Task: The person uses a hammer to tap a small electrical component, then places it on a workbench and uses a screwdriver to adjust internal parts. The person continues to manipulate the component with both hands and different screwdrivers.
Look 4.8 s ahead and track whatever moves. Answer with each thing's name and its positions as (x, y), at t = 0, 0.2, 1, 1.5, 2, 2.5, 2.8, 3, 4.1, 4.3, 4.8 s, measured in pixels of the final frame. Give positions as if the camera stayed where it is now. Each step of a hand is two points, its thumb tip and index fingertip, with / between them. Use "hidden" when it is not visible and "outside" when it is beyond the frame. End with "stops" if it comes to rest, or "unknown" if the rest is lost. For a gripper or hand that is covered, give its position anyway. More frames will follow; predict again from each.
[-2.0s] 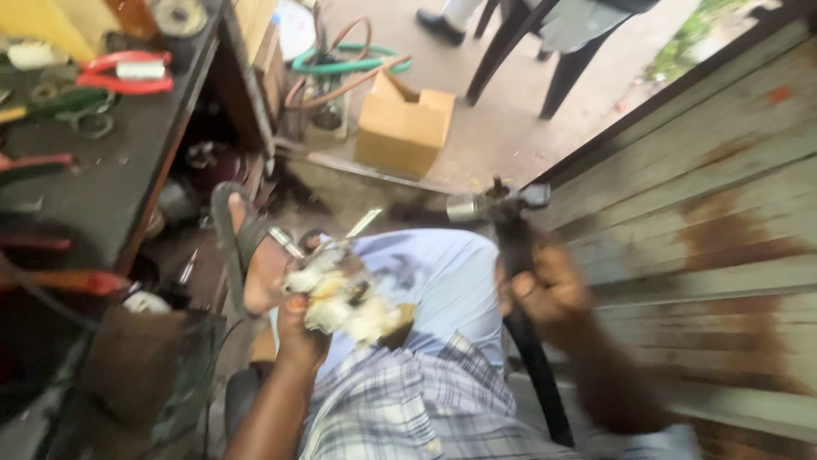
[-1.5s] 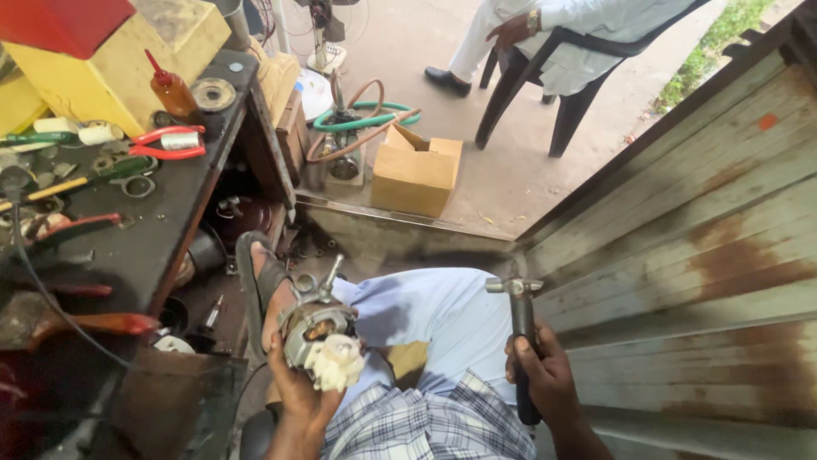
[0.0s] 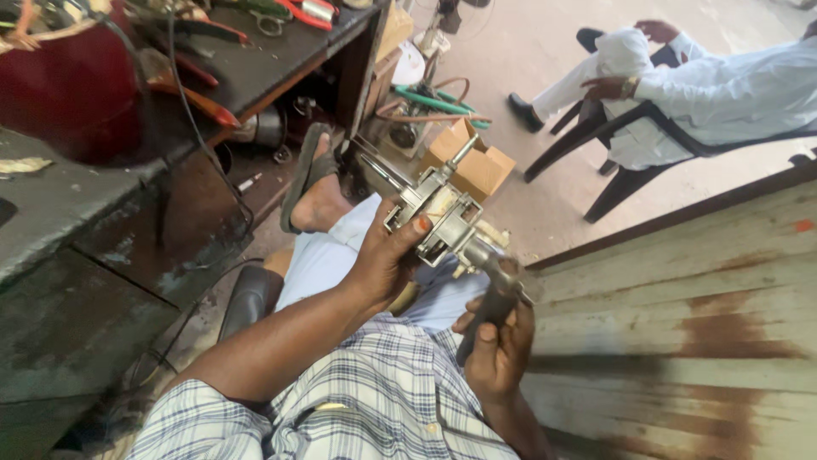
small metal fan motor with white gearbox: (437, 217) (434, 209) (391, 184) (410, 188) (414, 194) (377, 222) (382, 223) (382, 223) (384, 251) (384, 257) (387, 261)
black-handled ball-peen hammer: (492, 304) (499, 302) (533, 285) (472, 294) (447, 290) (494, 302) (503, 367) (465, 292) (498, 338) (501, 362) (475, 328)
left hand: (421, 221)/(422, 196) (403, 206)/(411, 188) (330, 172)/(385, 161) (354, 181)/(407, 167) (358, 177)/(416, 168) (320, 188)/(395, 185) (322, 192)/(404, 191) (325, 190)/(402, 189) (328, 216)/(410, 216) (335, 222)/(416, 219) (336, 225)/(413, 221)
right hand: (487, 324)/(501, 288) (492, 328)/(488, 302) (516, 314)/(550, 283) (460, 323)/(484, 284) (446, 330)/(461, 296) (481, 328)/(498, 296) (469, 347)/(498, 325) (463, 319)/(489, 293) (486, 347)/(518, 321) (481, 357)/(511, 336) (458, 323)/(479, 303)

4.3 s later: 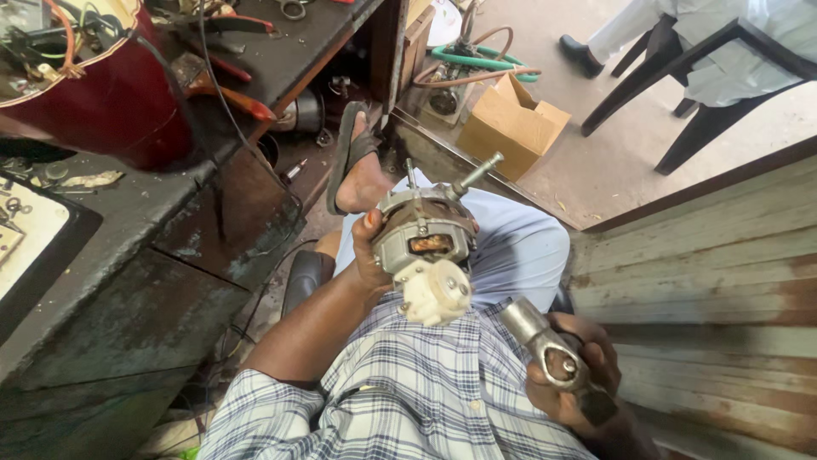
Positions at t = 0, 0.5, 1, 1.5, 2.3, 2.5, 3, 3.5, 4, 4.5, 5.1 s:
small metal fan motor with white gearbox: (425, 247) (428, 251) (420, 246) (426, 255) (421, 246) (425, 243) (445, 233) (450, 223) (454, 225) (437, 212) (407, 187)
black-handled ball-peen hammer: (559, 358) (528, 320) (532, 293) (516, 309) (608, 385) (570, 364) (557, 286) (659, 300) (540, 312) (517, 281) (516, 287)
left hand: (370, 215)/(458, 203) (371, 218)/(455, 206) (365, 219)/(448, 202) (370, 228)/(449, 206) (401, 271)/(419, 198) (422, 275)/(411, 197) (438, 279)/(412, 184) (454, 285)/(422, 182) (463, 279)/(428, 184) (440, 260)/(407, 166) (377, 219)/(372, 145)
right hand: (537, 350)/(570, 331) (509, 314)/(532, 293) (519, 317)/(539, 286) (507, 316)/(527, 291) (594, 393)/(627, 355) (530, 368)/(564, 345) (546, 327)/(554, 277) (625, 336)/(657, 291) (507, 323)/(534, 291) (503, 309)/(520, 284) (480, 293)/(489, 266)

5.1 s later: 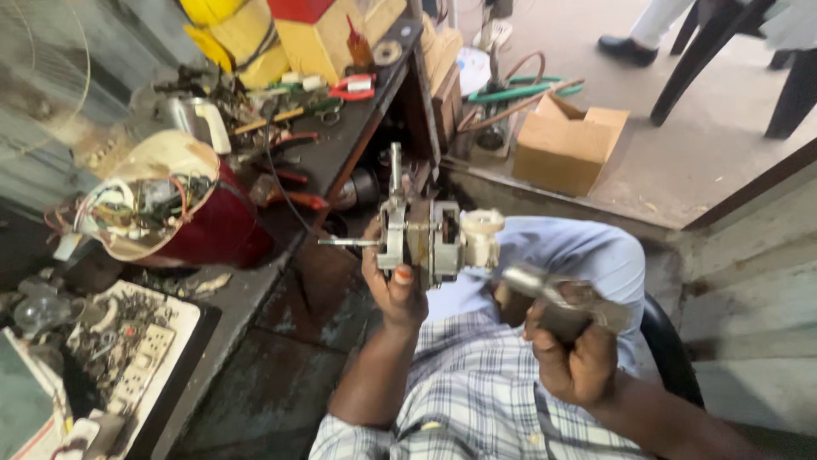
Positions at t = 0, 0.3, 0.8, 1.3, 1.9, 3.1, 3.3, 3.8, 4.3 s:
small metal fan motor with white gearbox: (428, 239) (424, 244) (415, 266) (422, 262) (433, 259) (346, 191) (330, 152) (287, 114) (270, 100)
black-handled ball-peen hammer: (564, 309) (566, 284) (507, 281) (520, 270) (540, 275) (481, 168) (451, 154) (332, 66) (289, 61)
left hand: (401, 274)/(395, 210) (415, 279)/(388, 214) (436, 300)/(388, 234) (447, 294)/(395, 230) (451, 301)/(411, 232) (353, 199)/(337, 176) (333, 153)/(317, 140) (287, 109)/(269, 114) (270, 97)/(238, 90)
right hand: (529, 322)/(530, 293) (553, 318)/(564, 270) (516, 315)/(529, 257) (527, 307)/(536, 265) (570, 313)/(567, 262) (499, 187)/(496, 150) (463, 163)/(460, 138) (349, 75)/(342, 58) (314, 68)/(303, 59)

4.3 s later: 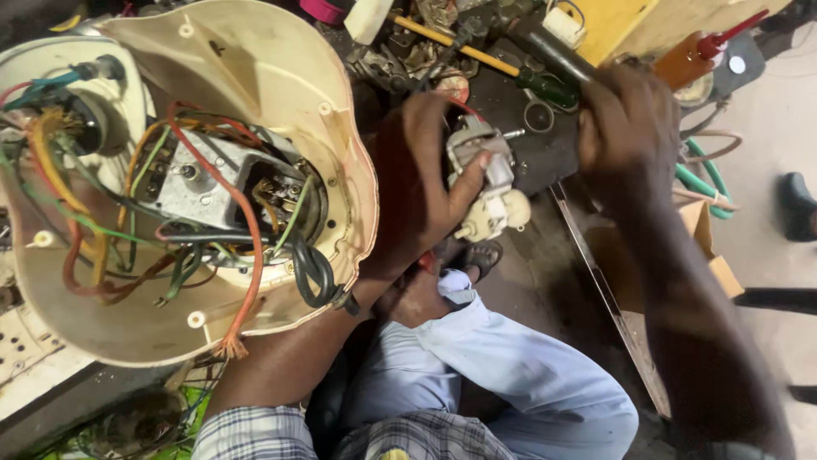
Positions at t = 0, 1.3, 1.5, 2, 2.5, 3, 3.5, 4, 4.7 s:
small metal fan motor with white gearbox: (483, 176) (481, 223) (486, 221) (484, 228) (487, 218) (489, 222) (489, 221) (486, 226) (484, 226)
black-handled ball-peen hammer: (562, 61) (554, 91) stops
left hand: (487, 164)/(445, 100) (489, 203)/(467, 150) (490, 202)/(469, 149) (483, 212)/(463, 162) (487, 209)/(472, 156) (485, 210)/(470, 157) (483, 208)/(470, 157) (481, 213)/(466, 160) (480, 214)/(463, 160)
right hand: (586, 121)/(591, 95) (513, 248)/(525, 203) (520, 252)/(526, 205) (513, 260)/(533, 205) (511, 258)/(531, 199) (511, 261)/(529, 203) (510, 265)/(523, 206) stops

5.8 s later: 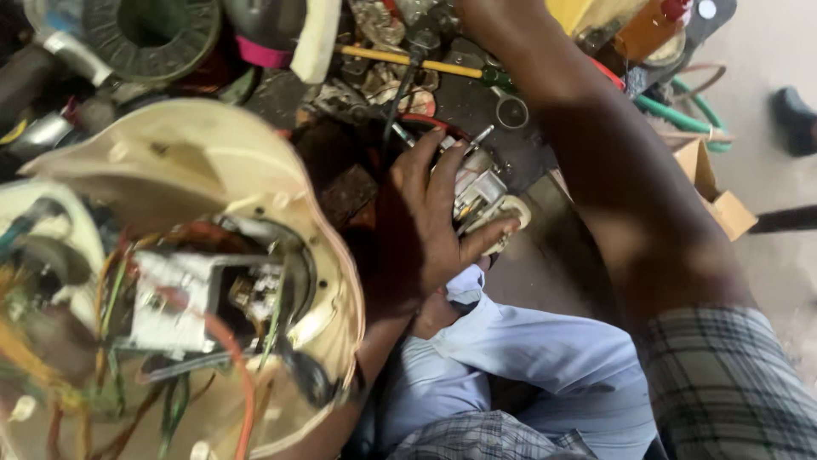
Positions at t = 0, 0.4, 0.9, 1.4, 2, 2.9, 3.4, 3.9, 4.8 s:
small metal fan motor with white gearbox: (479, 194) (477, 216) (484, 245) (472, 246) (471, 241) (471, 241) stops
small green-handled screwdriver: hidden hidden (608, 381) (566, 405) (506, 344) (501, 352) (499, 333) (505, 343) (504, 313)
left hand: (513, 224)/(457, 142) (507, 235)/(453, 160) (509, 258)/(452, 183) (492, 268)/(439, 187) (488, 258)/(436, 178) (490, 255)/(436, 178) (494, 256)/(438, 179) stops

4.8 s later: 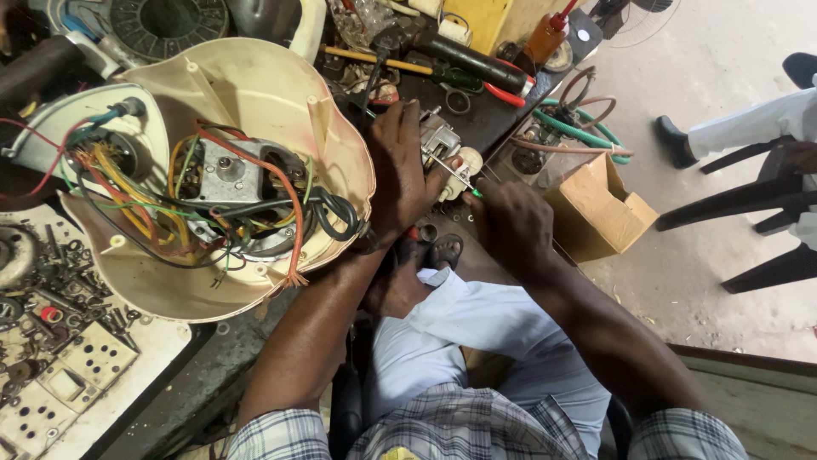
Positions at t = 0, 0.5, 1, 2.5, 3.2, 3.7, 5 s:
small metal fan motor with white gearbox: (443, 149) (445, 155) (457, 157) (471, 160) (468, 162) (471, 161) (460, 159)
small green-handled screwdriver: (468, 187) (503, 199) (599, 243) (566, 248) (562, 246) (562, 248) hidden
left hand: (459, 163)/(410, 103) (459, 166)/(417, 104) (468, 163)/(432, 110) (472, 167)/(457, 116) (470, 168)/(453, 116) (472, 167)/(455, 116) (473, 165)/(448, 111)
right hand: (469, 198)/(480, 187) (500, 208)/(504, 196) (598, 228)/(606, 229) (561, 247)/(566, 240) (558, 247)/(564, 241) (559, 247)/(563, 240) (494, 143)/(479, 142)

